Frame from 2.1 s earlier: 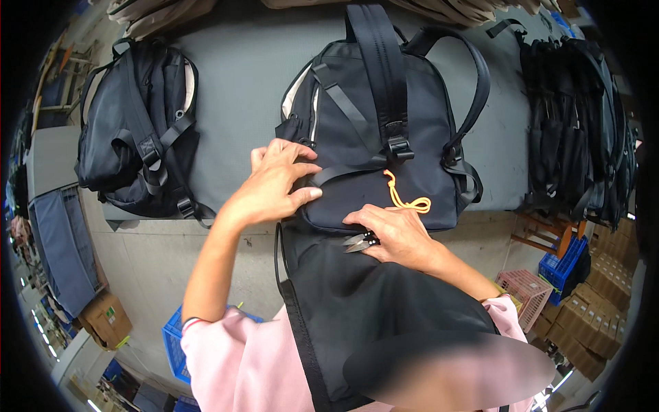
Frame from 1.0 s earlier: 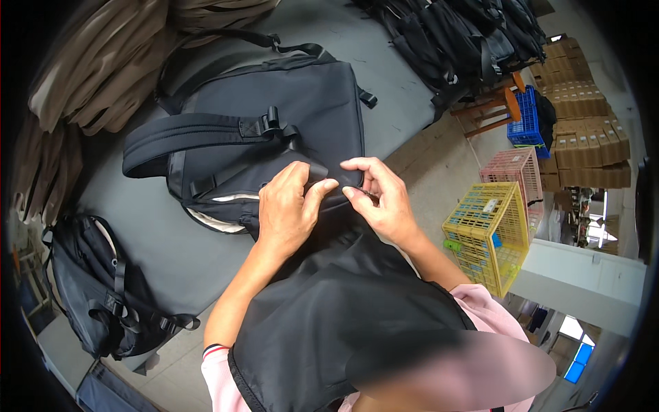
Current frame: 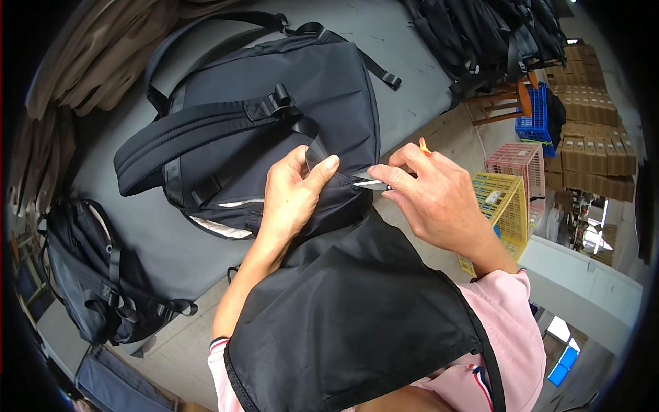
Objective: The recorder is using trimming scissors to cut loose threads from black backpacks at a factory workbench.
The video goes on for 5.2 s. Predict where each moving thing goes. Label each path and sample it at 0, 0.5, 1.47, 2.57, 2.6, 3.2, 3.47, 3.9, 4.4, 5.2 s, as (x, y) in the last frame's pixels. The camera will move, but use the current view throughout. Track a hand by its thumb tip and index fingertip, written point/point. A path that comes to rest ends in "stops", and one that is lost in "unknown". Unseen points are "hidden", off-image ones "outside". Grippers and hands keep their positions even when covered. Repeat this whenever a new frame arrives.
black backpack: (276, 136) (275, 133) (277, 133) (276, 132) (276, 132) (275, 129) (274, 129) (272, 127) (240, 133) (213, 139)
thread snips with orange cord: (383, 184) (384, 182) (384, 183) (384, 179) (384, 179) (380, 184) (375, 184) (390, 170) (335, 176) (315, 176)
right hand: (396, 193)/(380, 172) (400, 191)/(387, 172) (399, 191)/(401, 185) (396, 187)/(391, 170) (397, 187)/(391, 170) (382, 192)/(379, 169) (385, 193)/(380, 175) (373, 182)/(381, 157) (333, 173)/(321, 166) (291, 196)/(300, 179)

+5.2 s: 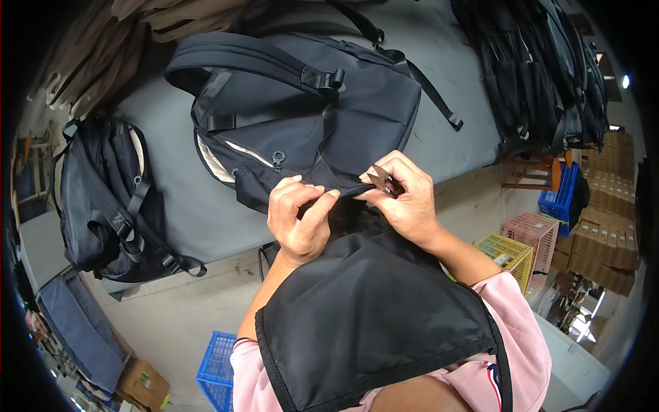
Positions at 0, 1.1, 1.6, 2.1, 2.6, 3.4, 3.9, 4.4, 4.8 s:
black backpack: (307, 115) (287, 119) (289, 119) (290, 118) (289, 117) (288, 117) (290, 115) (296, 113) (301, 111)
thread snips with orange cord: (387, 182) (355, 168) (363, 155) (355, 167) (360, 151) (346, 158) (350, 165) (376, 168) (383, 181)
left hand: (327, 194)/(332, 192) (333, 194)/(330, 200) (337, 189)/(332, 199) (338, 190)/(331, 200) (338, 189)/(331, 198) (337, 191)/(333, 198) (337, 190)/(334, 195) (337, 188)/(334, 194) (345, 185)/(343, 190)
right hand: (359, 193)/(374, 181) (368, 170)/(355, 159) (368, 167)/(355, 146) (375, 165)/(364, 160) (365, 160)/(358, 150) (358, 156)/(345, 149) (361, 162)/(349, 153) (390, 177)/(382, 160) (402, 193)/(401, 182)

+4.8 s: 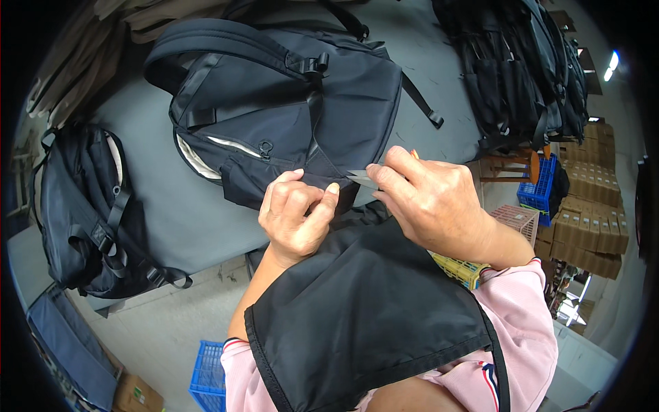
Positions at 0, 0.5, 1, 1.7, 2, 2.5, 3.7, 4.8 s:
thread snips with orange cord: (375, 181) (384, 185) (382, 180) (388, 179) (387, 178) (395, 169) (393, 168) (375, 155)
left hand: (334, 187)/(333, 192) (341, 192)/(345, 186) (343, 185)/(347, 179) (340, 179)/(344, 177) (342, 180)/(345, 178) (343, 182)/(346, 178) (341, 180)/(344, 176) (338, 182)/(337, 185)
right hand: (394, 193)/(394, 183) (404, 196)/(403, 187) (386, 191)/(388, 176) (383, 189)/(393, 170) (383, 189)/(389, 170) (385, 182)/(393, 156) (384, 179)/(389, 153) (383, 163)/(376, 145)

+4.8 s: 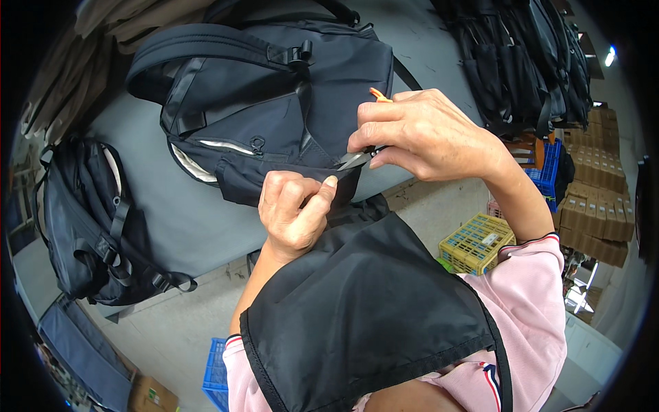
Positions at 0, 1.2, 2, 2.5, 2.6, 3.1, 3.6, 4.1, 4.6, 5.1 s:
black backpack: (280, 105) (265, 111) (267, 108) (267, 110) (265, 111) (266, 110) (263, 109) (270, 102) (281, 113) (285, 92)
thread snips with orange cord: (368, 154) (398, 146) (364, 162) (359, 163) (359, 165) (356, 166) (359, 166) (372, 179) (378, 72) (393, 75)
left hand: (331, 183)/(329, 187) (327, 193)/(319, 196) (328, 191)/(319, 195) (327, 193)/(320, 194) (326, 193)/(319, 194) (326, 192)/(320, 196) (324, 190)/(317, 195) (320, 190)/(316, 196) (344, 94)/(346, 80) (364, 50)/(346, 52)
right hand: (376, 162)/(367, 144) (377, 173)/(377, 154) (381, 170)/(360, 150) (384, 165)/(358, 158) (386, 165)/(359, 158) (375, 174)/(362, 160) (356, 171)/(330, 147) (372, 181)/(341, 171) (364, 66)/(378, 72) (363, 77)/(371, 75)

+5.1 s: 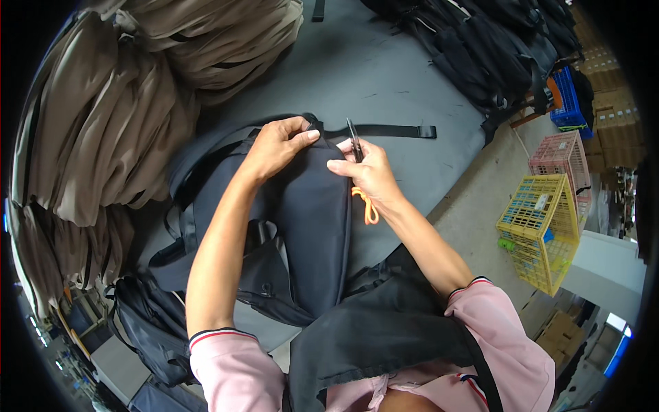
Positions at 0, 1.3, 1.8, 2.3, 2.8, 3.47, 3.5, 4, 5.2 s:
black backpack: (270, 216) (256, 277) (255, 277) (254, 276) (256, 275) (271, 254) (272, 247) (284, 258) (280, 287)
thread snips with orange cord: (356, 145) (354, 236) (360, 236) (357, 237) (358, 234) (408, 145) (415, 134) (387, 189) (388, 255)
left hand: (317, 135)/(305, 142) (276, 211)/(277, 222) (276, 213)/(277, 222) (278, 218)/(281, 223) (278, 215)/(282, 223) (344, 231)/(348, 223) (351, 239)/(357, 231) (341, 261)/(346, 254) (360, 275)/(342, 257)
right hand: (328, 166)/(337, 155) (354, 243)/(345, 225) (357, 243)/(345, 226) (353, 242)/(341, 227) (357, 240)/(346, 223) (381, 144)/(368, 148) (386, 135)/(373, 137) (373, 195)/(364, 202) (381, 262)/(383, 246)

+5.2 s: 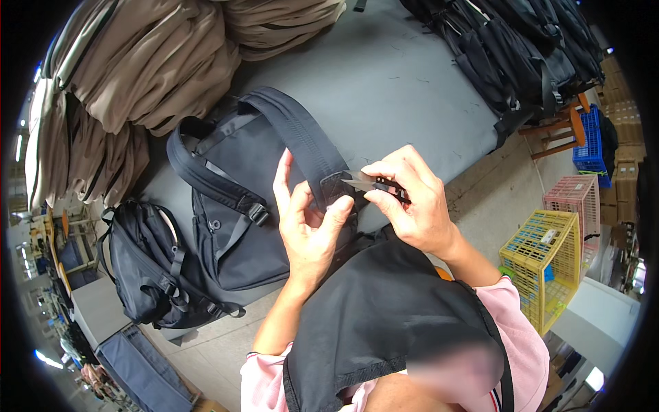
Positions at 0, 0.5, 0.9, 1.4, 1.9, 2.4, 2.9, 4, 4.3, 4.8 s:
thread snips with orange cord: (379, 184) (367, 190) (357, 150) (380, 147) (379, 178) (386, 169) (379, 179) (395, 166) (389, 184) (353, 183)
left hand: (349, 200)/(334, 181) (349, 209)/(338, 186) (326, 194)/(354, 195) (369, 207)/(348, 197) (347, 199)/(344, 178) (347, 200)/(345, 180) (348, 201)/(345, 179) (394, 229)/(359, 152) (370, 204)/(355, 172) (351, 199)/(335, 169)
right hand: (371, 192)/(374, 172) (367, 192)/(365, 177) (337, 163)/(325, 165) (352, 164)/(348, 150) (379, 184)/(374, 161) (382, 180)/(376, 161) (378, 183)/(373, 166) (372, 175)/(369, 173) (367, 179)/(365, 171) (356, 187)/(350, 171)

